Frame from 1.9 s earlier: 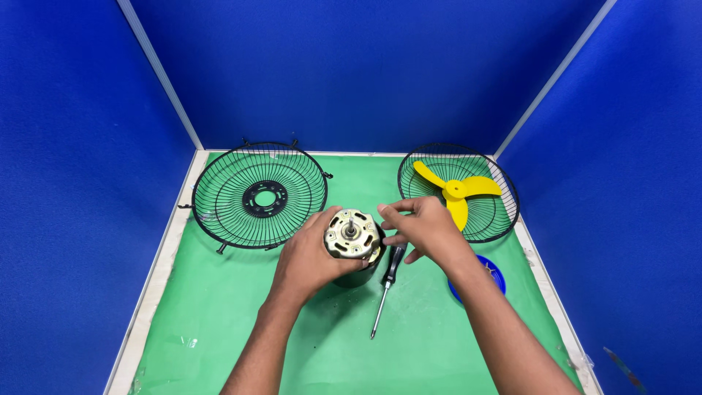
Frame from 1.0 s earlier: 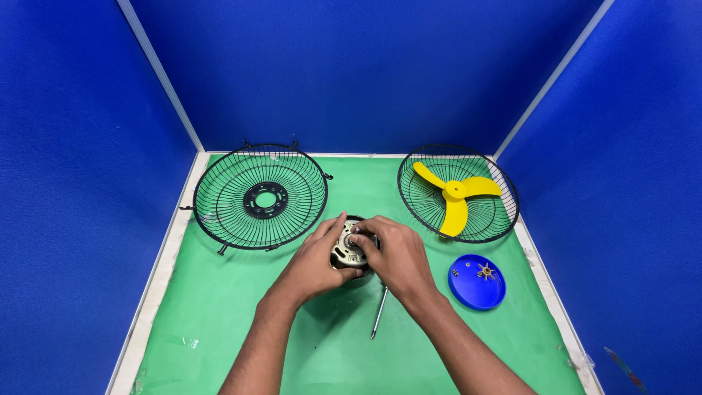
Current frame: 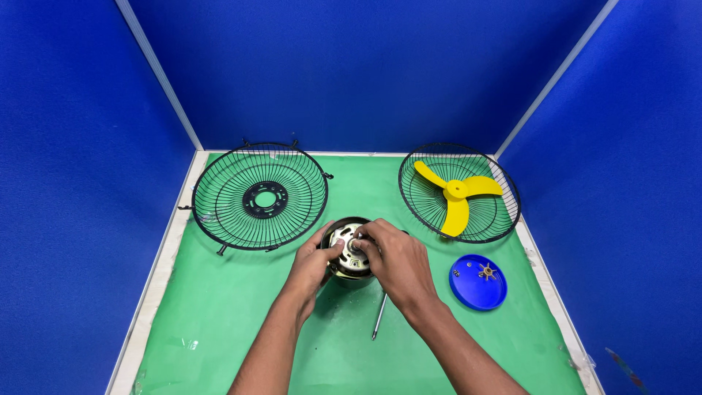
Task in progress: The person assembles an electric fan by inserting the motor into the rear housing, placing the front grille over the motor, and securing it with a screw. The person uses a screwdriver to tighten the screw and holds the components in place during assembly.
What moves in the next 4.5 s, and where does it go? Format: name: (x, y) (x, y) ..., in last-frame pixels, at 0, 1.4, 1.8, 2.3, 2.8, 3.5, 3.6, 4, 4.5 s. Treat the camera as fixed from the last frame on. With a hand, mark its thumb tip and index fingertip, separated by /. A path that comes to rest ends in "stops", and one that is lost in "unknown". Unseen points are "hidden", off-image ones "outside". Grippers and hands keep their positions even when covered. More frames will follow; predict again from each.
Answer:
silver electric motor: (351, 247) (356, 248) (367, 240) (363, 246) (370, 248) (372, 237) (372, 239) (367, 242) (363, 243)
black motor housing: (351, 266) (351, 261) (352, 255) (345, 257) (345, 251) (352, 246) (352, 248) (352, 253) (355, 254)
left hand: (341, 244)/(336, 224) (332, 229)/(328, 219) (376, 293)/(330, 219) (357, 294)/(330, 220) (350, 295)/(339, 220) (364, 288)/(341, 215) (362, 288)/(341, 217) (366, 289)/(335, 221) (375, 287)/(331, 226)
right hand: (359, 243)/(363, 236) (343, 280)/(367, 224) (353, 261)/(379, 221) (350, 271)/(374, 226) (359, 271)/(376, 231) (360, 256)/(383, 223) (360, 259)/(384, 225) (356, 263)/(368, 224) (355, 262)/(365, 235)

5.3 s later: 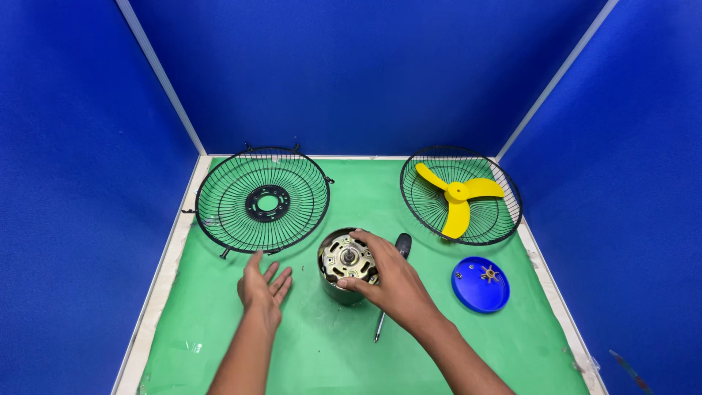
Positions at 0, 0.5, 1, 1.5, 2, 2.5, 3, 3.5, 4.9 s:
silver electric motor: (348, 259) (351, 260) (355, 260) (350, 264) (352, 270) (352, 272) (357, 272) (356, 276) (352, 261)
black wire grille with clips: (268, 203) (278, 208) (296, 203) (298, 204) (309, 194) (308, 199) (310, 193) (349, 233) (350, 258)
left hand: (263, 253)/(260, 260) (266, 251)/(269, 253) (284, 256)/(286, 255) (297, 250)/(294, 248) (312, 240)/(299, 239) (310, 244)/(298, 242) (283, 251)/(281, 232) (274, 249)/(296, 250) (375, 304)/(331, 243)
right hand: (340, 284)/(356, 235) (358, 267)/(367, 240) (376, 260)/(374, 237) (355, 265)/(357, 255) (351, 265)/(357, 257) (355, 266)/(355, 258) (363, 271)/(372, 244) (435, 217)/(415, 206) (430, 232)/(411, 235)

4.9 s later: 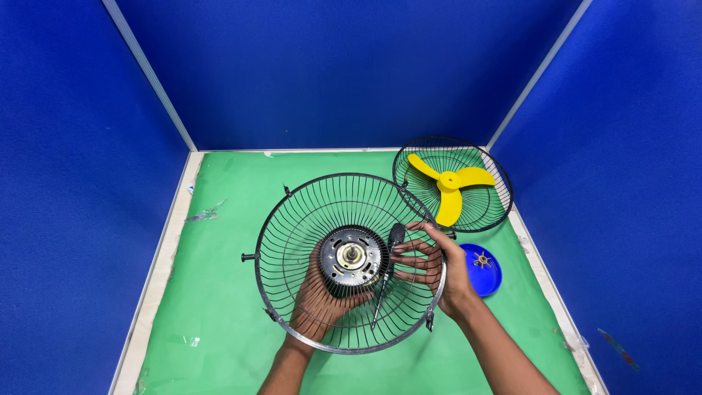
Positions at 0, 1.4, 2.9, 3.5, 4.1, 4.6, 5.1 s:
small metal screw: hidden hidden hidden hidden (476, 214) (346, 224) (347, 222)
left hand: (376, 300)/(328, 240) (272, 216)/(271, 189) (375, 276)/(332, 217) stops
right hand: (430, 226)/(409, 229) (425, 221)/(407, 223) (423, 217)/(404, 219) (465, 276)/(470, 274) (476, 217)/(480, 214) (350, 227)/(354, 221) (348, 224)/(356, 220)

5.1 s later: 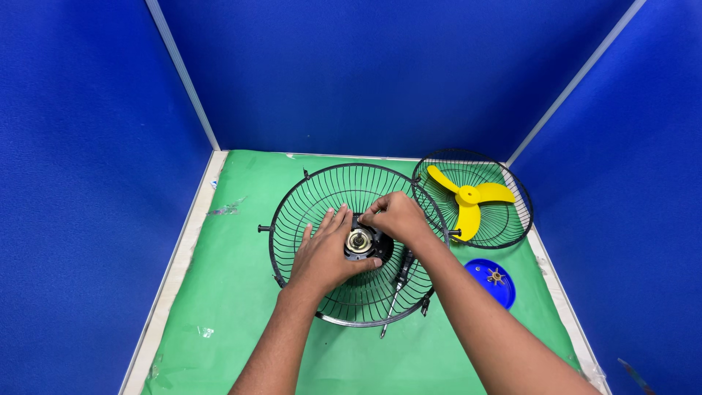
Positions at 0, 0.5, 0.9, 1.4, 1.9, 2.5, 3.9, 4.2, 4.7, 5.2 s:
black-handled screwdriver: (399, 284) (399, 284) (399, 284) (399, 284) (399, 284) (402, 283) (415, 178) stops
right hand: (363, 221)/(371, 219) (364, 222)/(365, 218) (360, 222)/(366, 217) (362, 224)/(370, 218) (501, 143)/(478, 163) (402, 283)/(401, 289) (406, 173)/(410, 168) stops

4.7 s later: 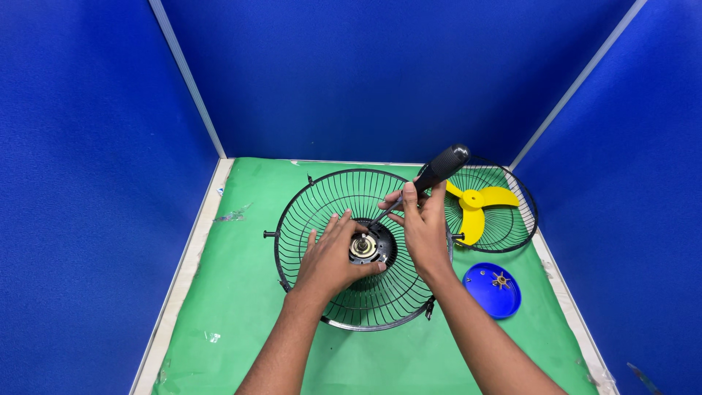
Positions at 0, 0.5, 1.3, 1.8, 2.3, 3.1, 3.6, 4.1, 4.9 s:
black-handled screwdriver: (416, 187) (416, 189) (410, 185) (404, 184) (397, 187) (380, 183) (374, 187) stops
left hand: (386, 276)/(362, 231) (386, 275)/(361, 228) (386, 275)/(360, 228) (386, 274)/(359, 229) (387, 276)/(358, 230) (388, 276)/(348, 213) stops
right hand: (410, 182)/(413, 178) (410, 185)/(414, 179) (403, 180)/(407, 177) (396, 178)/(399, 175) (389, 183)/(392, 179) (363, 183)/(401, 133) (366, 186)/(404, 129) (370, 160)/(382, 122) (372, 152)/(375, 127)

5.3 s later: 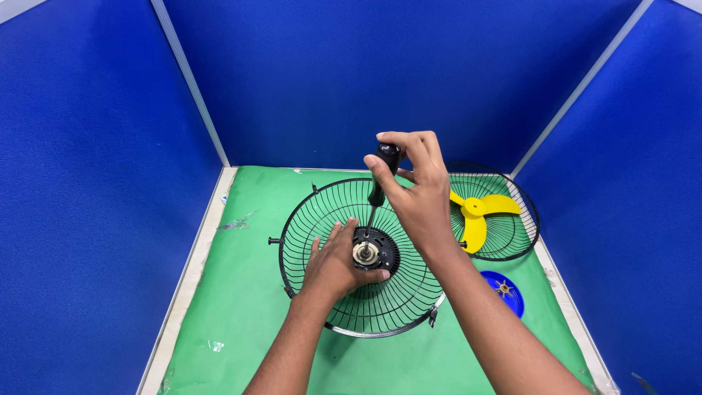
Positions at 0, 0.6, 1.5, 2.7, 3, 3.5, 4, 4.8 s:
right hand: (372, 158)/(380, 138) (377, 165)/(379, 137) (384, 160)/(378, 129) (365, 162)/(368, 133) (366, 165)/(372, 142) (386, 164)/(374, 137) (370, 165)/(373, 140) (372, 160)/(369, 140)

